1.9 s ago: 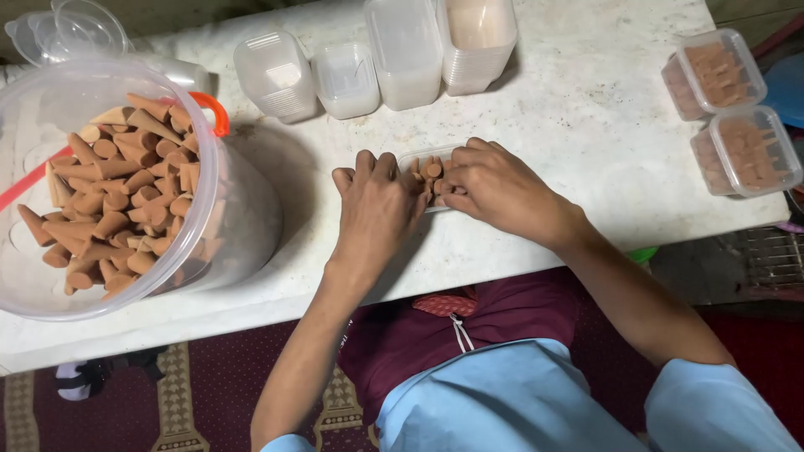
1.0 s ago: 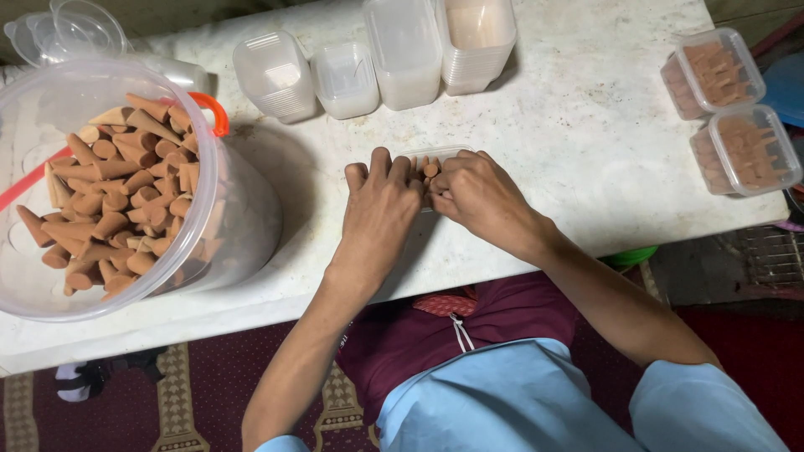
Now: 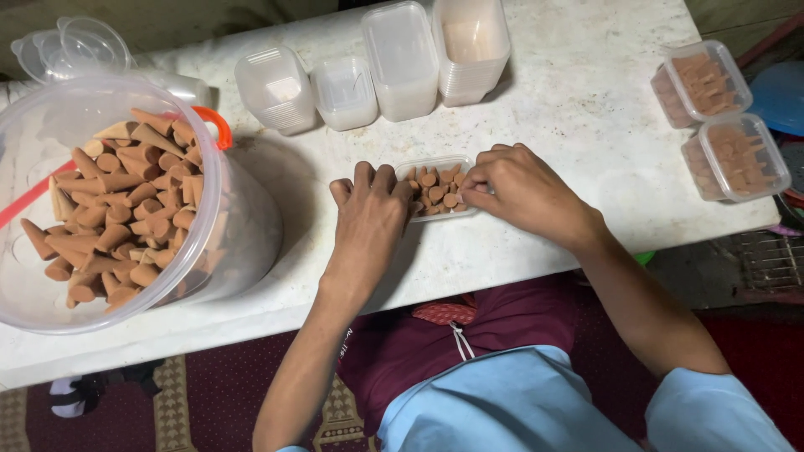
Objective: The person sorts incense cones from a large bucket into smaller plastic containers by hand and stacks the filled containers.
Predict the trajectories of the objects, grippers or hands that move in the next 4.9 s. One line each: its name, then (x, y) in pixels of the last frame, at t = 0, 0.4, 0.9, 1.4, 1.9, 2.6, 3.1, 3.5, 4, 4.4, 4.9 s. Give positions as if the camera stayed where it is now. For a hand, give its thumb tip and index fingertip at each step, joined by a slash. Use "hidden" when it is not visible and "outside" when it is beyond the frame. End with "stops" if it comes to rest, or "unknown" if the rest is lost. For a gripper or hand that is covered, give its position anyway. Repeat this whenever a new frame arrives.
left hand: (411, 212)/(400, 204) (441, 205)/(432, 208) (435, 205)/(432, 208) (427, 210)/(428, 209) (422, 210)/(423, 209) (429, 200)/(428, 195) (450, 203)/(439, 209) (446, 209)/(446, 195) (439, 213)/(441, 205) (409, 199)/(420, 185) (428, 197)/(421, 189)
right hand: (462, 195)/(473, 201) (462, 208)/(486, 213) (458, 206)/(484, 217) (462, 200)/(481, 215) (457, 203)/(479, 218) (476, 196)/(470, 188) (470, 182)/(467, 182) (467, 186)/(464, 180) (475, 185)/(465, 177) (464, 190)/(458, 177) (462, 188)/(453, 184)

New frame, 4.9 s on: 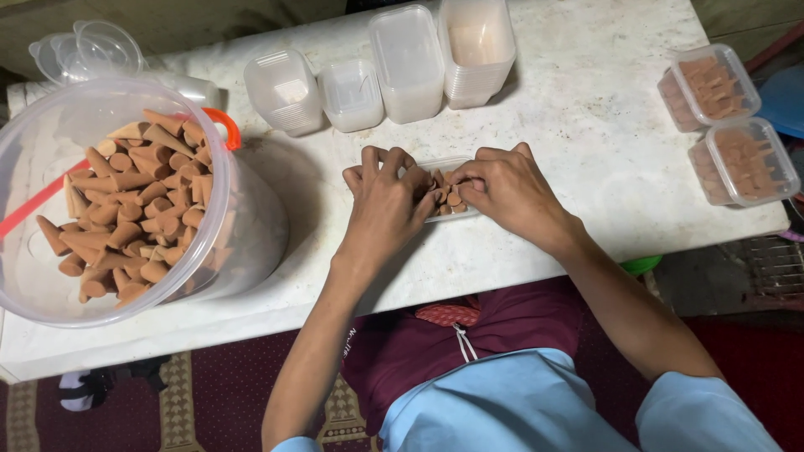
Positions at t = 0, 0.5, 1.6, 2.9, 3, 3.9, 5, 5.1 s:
left hand: (432, 199)/(425, 190) (432, 198)/(435, 187) (430, 199)/(444, 182) (413, 199)/(417, 189) (411, 197)/(416, 187) (412, 186)/(418, 181) (36, 215)/(36, 189) (65, 218)/(59, 202)
right hand: (465, 190)/(456, 186) (463, 187)/(457, 182) (465, 185)/(461, 179) (462, 182)/(454, 172) (462, 181)/(452, 171) (459, 168)/(461, 162) (163, 187)/(167, 172) (142, 194)/(135, 186)

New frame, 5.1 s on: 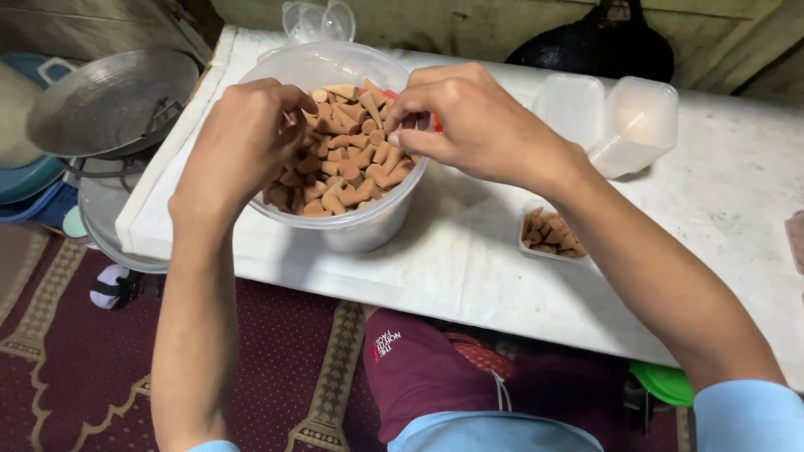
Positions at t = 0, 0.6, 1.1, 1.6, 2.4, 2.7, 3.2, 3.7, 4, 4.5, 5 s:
brown incense cone: hidden hidden hidden (310, 123) (551, 225) (561, 233) hidden hidden hidden hidden hidden
brown incense cone: hidden hidden hidden hidden (604, 205) (602, 233) (585, 239) stops
left hand: (302, 134)/(305, 121) (303, 148)/(305, 138) (292, 151)/(293, 142) (323, 137)/(314, 102) (556, 237)/(563, 213) (561, 237)/(575, 223) (551, 250)/(556, 244) (553, 247)/(546, 247) (552, 243)/(548, 238) (557, 243)/(555, 243) (558, 250)/(548, 243)
right hand: (396, 138)/(389, 130) (349, 146)/(352, 133) (354, 138)/(352, 121) (410, 152)/(402, 131) (611, 214)/(604, 194) (608, 240)/(606, 218) (584, 248)/(578, 229) (576, 248)/(572, 229) (579, 247)/(575, 233) stops

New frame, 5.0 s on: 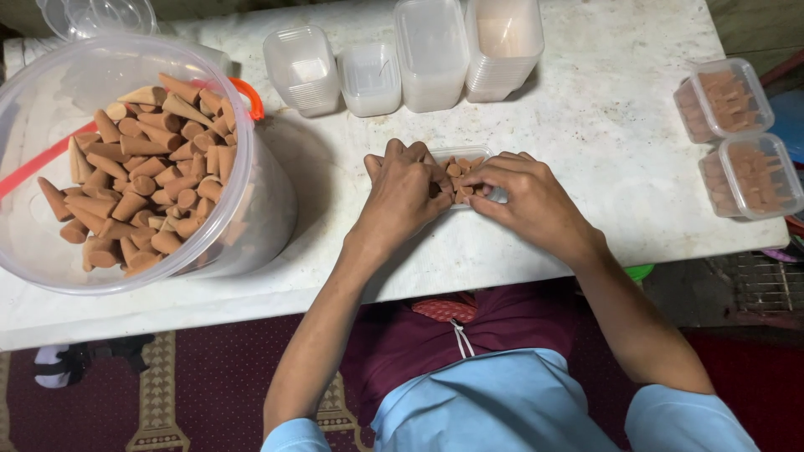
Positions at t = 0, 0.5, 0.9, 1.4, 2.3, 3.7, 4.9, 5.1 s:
left hand: (452, 201)/(440, 197) (448, 201)/(447, 203) (441, 198)/(442, 206) (440, 193)/(441, 202) (452, 202)/(448, 203) (429, 198)/(438, 184) (413, 179)/(418, 173) (420, 201)/(425, 199)
right hand: (467, 197)/(460, 185) (467, 196)/(464, 185) (469, 195)/(463, 186) (465, 201)/(465, 193) (467, 196)/(467, 192) (459, 193)/(455, 188) (468, 176)/(462, 164) (482, 178)/(479, 177)

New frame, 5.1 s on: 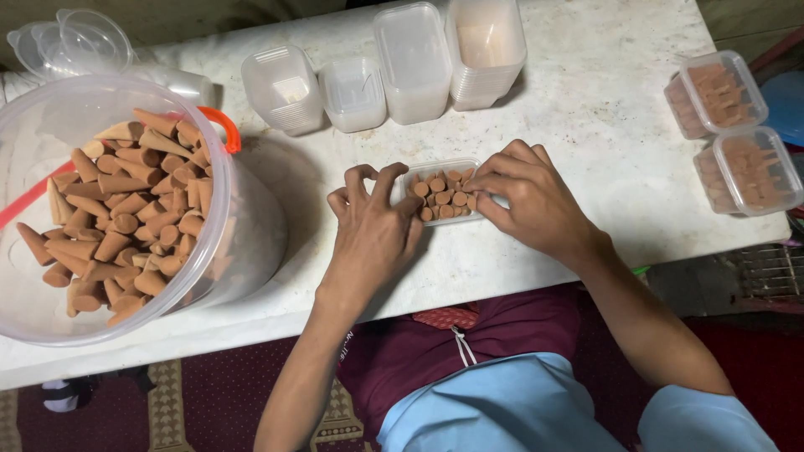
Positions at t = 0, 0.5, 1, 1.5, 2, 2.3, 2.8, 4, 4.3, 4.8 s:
left hand: (410, 220)/(415, 217) (423, 222)/(427, 209) (422, 216)/(428, 201) (438, 201)/(460, 168) (438, 202)/(457, 155) (443, 185)/(458, 159) (439, 186)/(451, 159) (453, 192)/(459, 179) (441, 188)/(451, 173) (427, 200)/(439, 189)
right hand: (472, 193)/(469, 192) (468, 204)/(463, 208) (474, 205)/(458, 193) (484, 192)/(466, 166) (483, 192)/(462, 166) (486, 188)/(461, 168) (486, 176)/(462, 162) (467, 191)/(467, 183) (479, 180)/(476, 175) (488, 192)/(483, 190)

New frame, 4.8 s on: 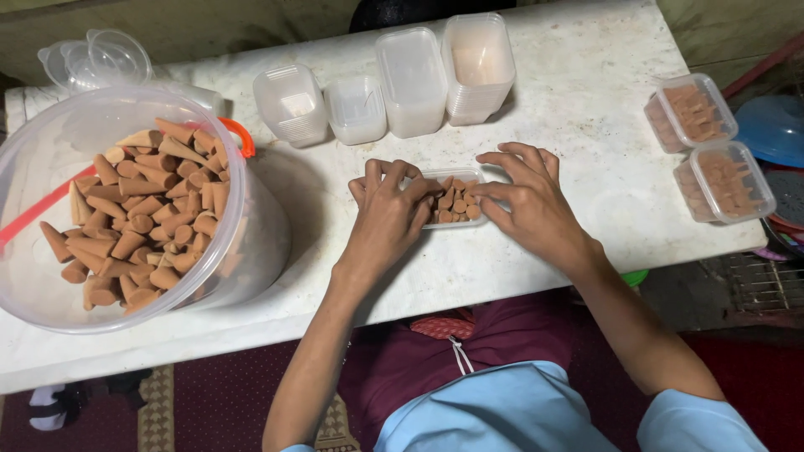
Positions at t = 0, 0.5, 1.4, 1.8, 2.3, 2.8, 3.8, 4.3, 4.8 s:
left hand: (424, 205)/(435, 195) (449, 228)/(452, 210) (441, 233)/(454, 206) (409, 219)/(429, 187) (438, 220)/(458, 194) (446, 217)/(470, 194) (441, 204)/(448, 194) (455, 201)/(458, 192) (452, 192)/(458, 187)
right hand: (481, 198)/(476, 197) (473, 203)/(475, 191) (471, 196)/(467, 184) (471, 196)/(465, 184) (483, 201)/(481, 196) (481, 199)/(478, 191) (475, 200)/(474, 200) (471, 193)/(474, 188) (471, 192)/(475, 192)

